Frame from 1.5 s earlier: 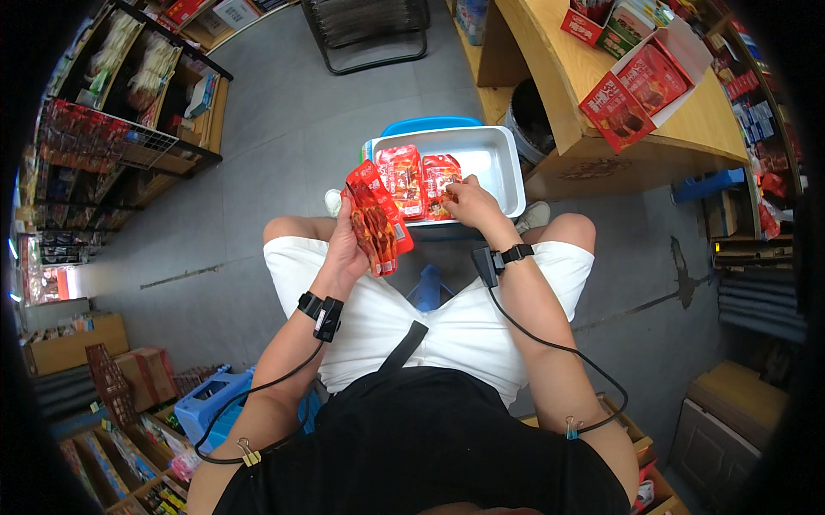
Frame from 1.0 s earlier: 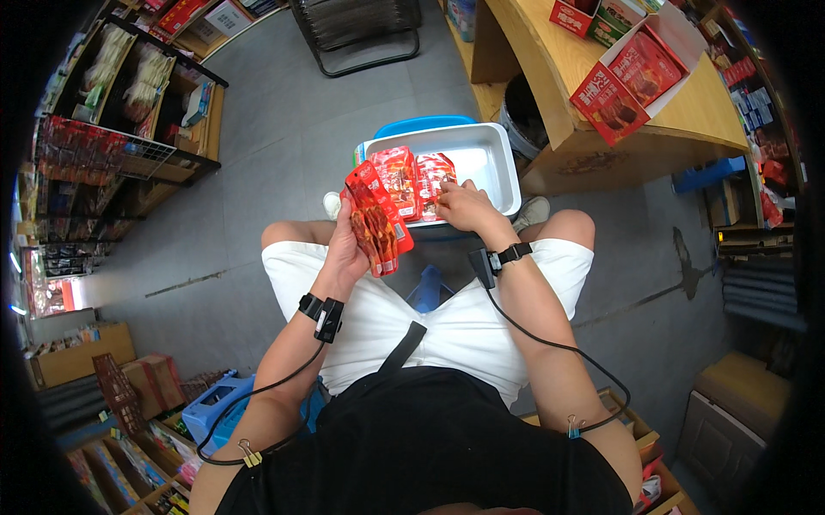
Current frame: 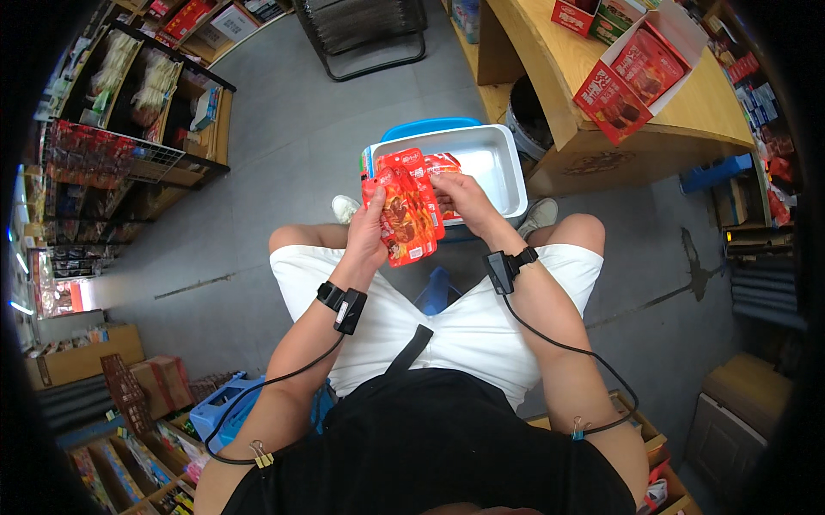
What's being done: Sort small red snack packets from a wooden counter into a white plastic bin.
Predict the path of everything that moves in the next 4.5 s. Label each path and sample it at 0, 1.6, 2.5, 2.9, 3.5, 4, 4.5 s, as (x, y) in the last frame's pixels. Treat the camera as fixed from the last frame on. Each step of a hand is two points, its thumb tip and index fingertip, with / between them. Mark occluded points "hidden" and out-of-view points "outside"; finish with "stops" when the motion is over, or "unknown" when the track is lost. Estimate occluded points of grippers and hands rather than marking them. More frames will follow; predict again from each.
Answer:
bunch of red snack packets: (407, 209) (405, 235) (394, 233) (394, 231) (409, 209) (407, 207) (421, 213)
red snack packet: hidden (422, 211) (445, 184) (443, 185) (448, 169) stops
left hand: (380, 187)/(395, 184) (385, 198)/(412, 191) (365, 202)/(390, 199) (367, 200)/(391, 197) (387, 184)/(396, 180) (387, 186)/(396, 179) (390, 189)/(412, 186)
right hand: (435, 178)/(426, 188) (419, 199)/(425, 190) (455, 190)/(465, 181) (452, 194)/(461, 189) (420, 203)/(415, 201) (418, 202)/(419, 193) (442, 191)/(429, 199)

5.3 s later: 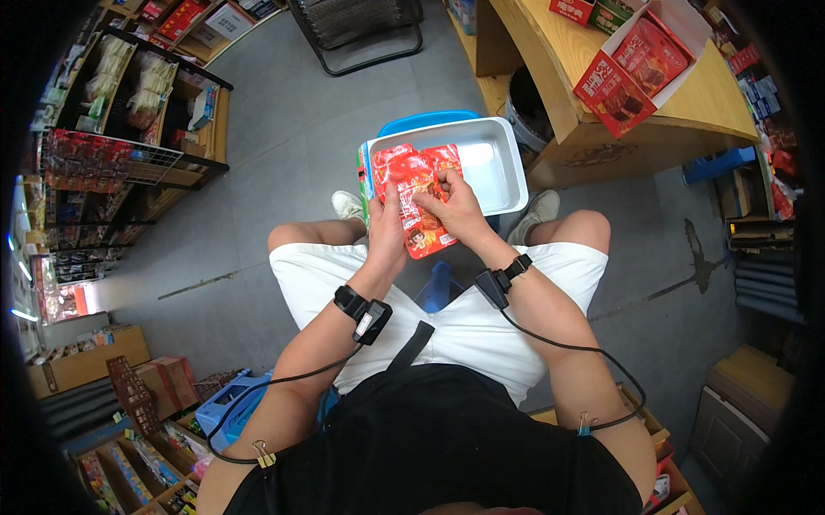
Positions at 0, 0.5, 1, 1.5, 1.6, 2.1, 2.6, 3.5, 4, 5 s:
bunch of red snack packets: (418, 210) (412, 215) (387, 214) (384, 224) (386, 226) (390, 231) (395, 230) (397, 228) (396, 218) (381, 206)
red snack packet: (423, 206) (420, 209) (447, 167) (449, 175) (440, 179) (435, 181) (438, 181) (431, 180) stops
red snack packet: hidden hidden hidden hidden hidden hidden hidden hidden (412, 213) (425, 192)
left hand: (387, 185)/(398, 184) (375, 186)/(396, 184) (352, 188)/(372, 192) (350, 201)/(370, 203) (352, 201)/(373, 203) (358, 205)/(379, 209) (362, 204)/(383, 207) (370, 202)/(381, 201) (392, 194)/(379, 186) (374, 195)/(371, 183)
right hand: (414, 197)/(427, 182) (419, 193)/(421, 190) (465, 154)/(460, 164) (463, 159)/(469, 167) (459, 162)/(465, 168) (455, 193)/(455, 169) (453, 200)/(451, 170) (441, 171)/(452, 168) (412, 207)/(428, 205) (438, 174)/(439, 181)

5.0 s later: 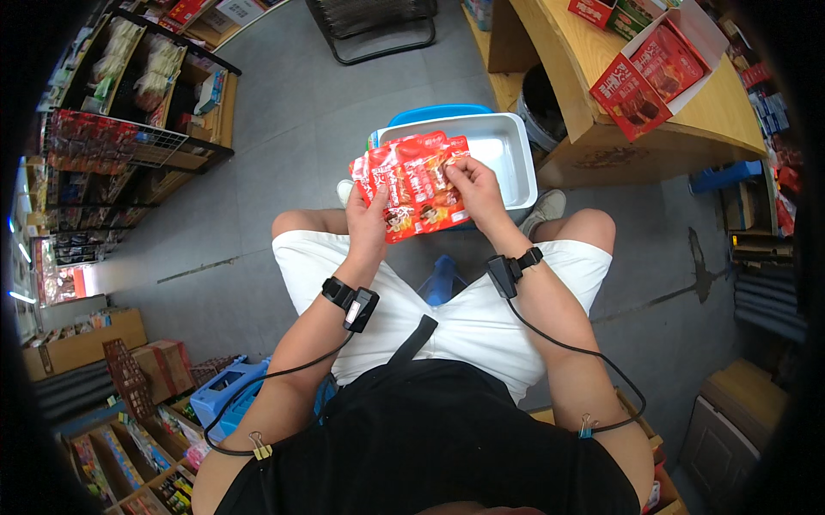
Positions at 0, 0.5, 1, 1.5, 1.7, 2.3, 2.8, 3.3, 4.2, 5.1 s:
bunch of red snack packets: (389, 196) (390, 198) (396, 203) (399, 203) (400, 203) (411, 196) (421, 203) (388, 193) (394, 198) (400, 203)
red snack packet: (436, 184) (471, 165) (451, 170) (449, 173) (448, 172) (452, 151) (452, 151) (452, 151) (452, 151) hidden
red snack packet: hidden hidden hidden hidden hidden (425, 187) (433, 194) (401, 169) (467, 153) (450, 173)
left hand: (382, 185)/(380, 173) (377, 190)/(375, 181) (383, 196)/(381, 185) (387, 195)/(383, 186) (390, 193)/(384, 184) (407, 187)/(395, 176) (421, 199)/(408, 182) (383, 177)/(373, 170) (379, 187)/(381, 178) (386, 190)/(387, 183)
right hand: (449, 167)/(449, 174) (484, 155)/(482, 159) (467, 168)/(472, 160) (462, 177)/(466, 166) (455, 168)/(460, 164) (444, 169)/(441, 182) (453, 160)/(437, 165) (424, 199)/(430, 196) (480, 153)/(481, 159) (467, 179)/(474, 172)

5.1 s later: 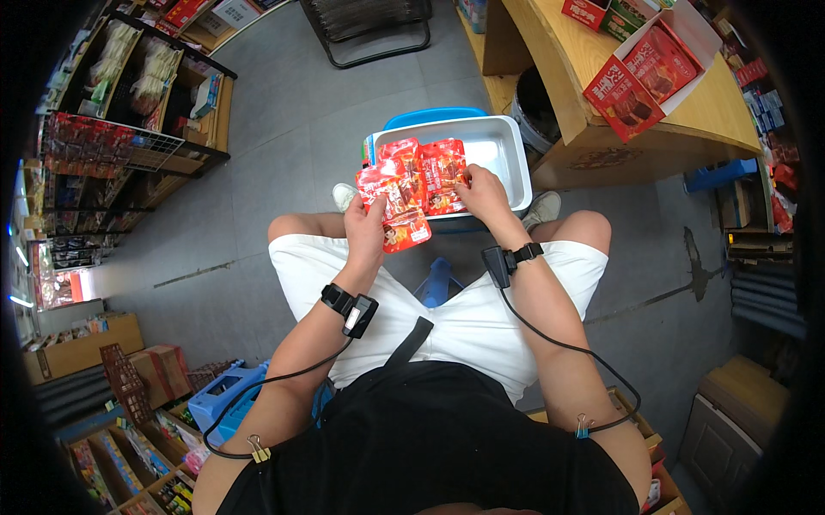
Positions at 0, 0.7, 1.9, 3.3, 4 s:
bunch of red snack packets: (396, 206) (397, 205) (398, 208) (406, 196) (451, 172)
left hand: (381, 194)/(383, 186) (382, 193)/(384, 186) (384, 197)/(385, 189) (390, 187)/(392, 191) (401, 206)/(402, 206)
right hand: (463, 182)/(469, 174) (468, 189)/(473, 188) (466, 175)/(469, 174) (422, 193)/(426, 197) (466, 163)/(468, 169)

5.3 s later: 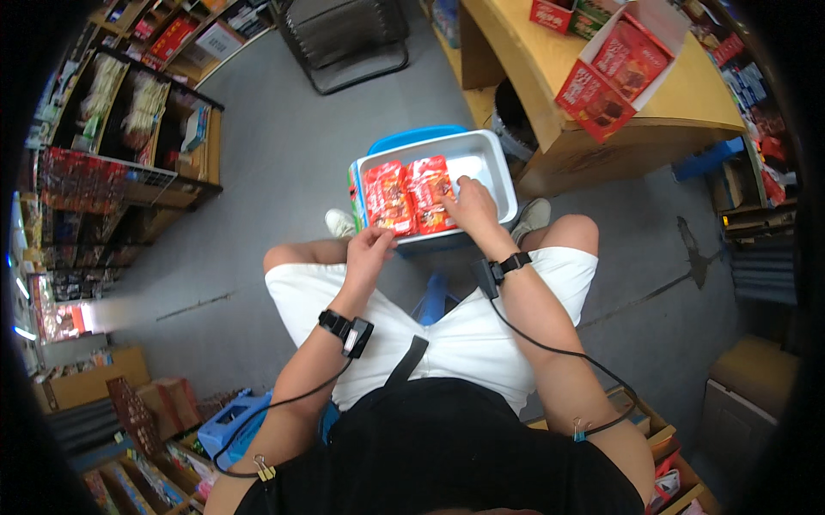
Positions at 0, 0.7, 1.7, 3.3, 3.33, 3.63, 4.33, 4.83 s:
stack of red snack packets: (630, 58) (630, 58) (622, 68) (619, 103) (620, 103) (645, 95) (456, 127) (400, 192)
open red cardboard snack box: (617, 75) (617, 75) (617, 75) (602, 100) (601, 99) (612, 99) (626, 72) (626, 72)
left hand: (390, 231)/(391, 232) (436, 125)/(435, 120) (621, 40)/(632, 33) (633, 72)/(643, 67) (632, 72)/(644, 67) (647, 47)/(660, 46) (407, 82)/(401, 80) (362, 177)/(368, 176)
right hand: (443, 198)/(460, 189) (438, 184)/(443, 190) (447, 184)/(451, 190) (568, 142)/(588, 126) (567, 141)/(582, 128) (589, 127)/(586, 123) (538, 137)/(534, 108) (436, 165)/(427, 156)

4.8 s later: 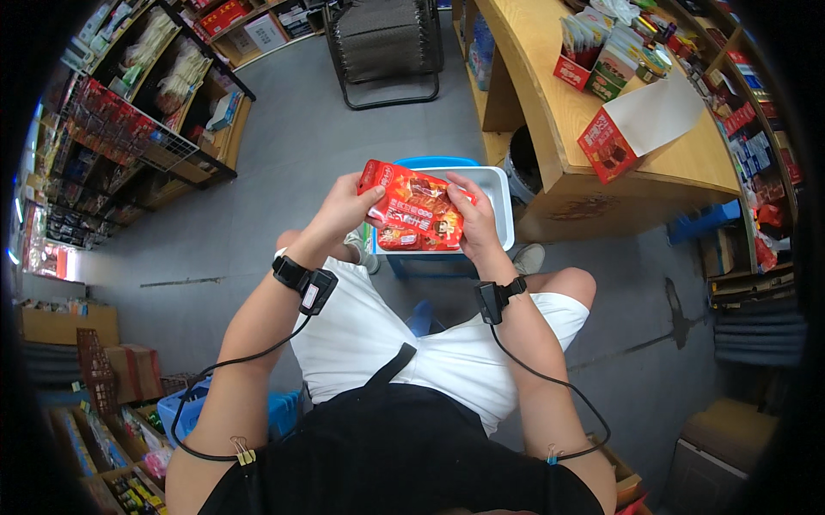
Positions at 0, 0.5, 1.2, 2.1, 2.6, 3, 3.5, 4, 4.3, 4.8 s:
stack of red snack packets: (415, 206) (424, 228) (421, 235) (416, 227) (402, 224) (395, 218) (393, 218) (391, 220) (394, 226) (402, 234)
left hand: (386, 184)/(390, 186) (402, 212)/(406, 216) (413, 231)/(413, 224) (404, 228)/(402, 217) (393, 220)/(397, 213) (384, 216)/(385, 207) (384, 219)/(384, 208) (384, 221)/(384, 208) (384, 227)/(384, 215) (393, 234)/(393, 220)
right hand: (453, 187)/(446, 178) (451, 207)/(453, 208) (457, 206)/(446, 212) (469, 198)/(433, 208) (464, 200)/(448, 198) (436, 223)/(434, 223) (440, 214)/(425, 220) (439, 216)/(432, 210) (442, 218)/(446, 215) (436, 222)/(439, 223)

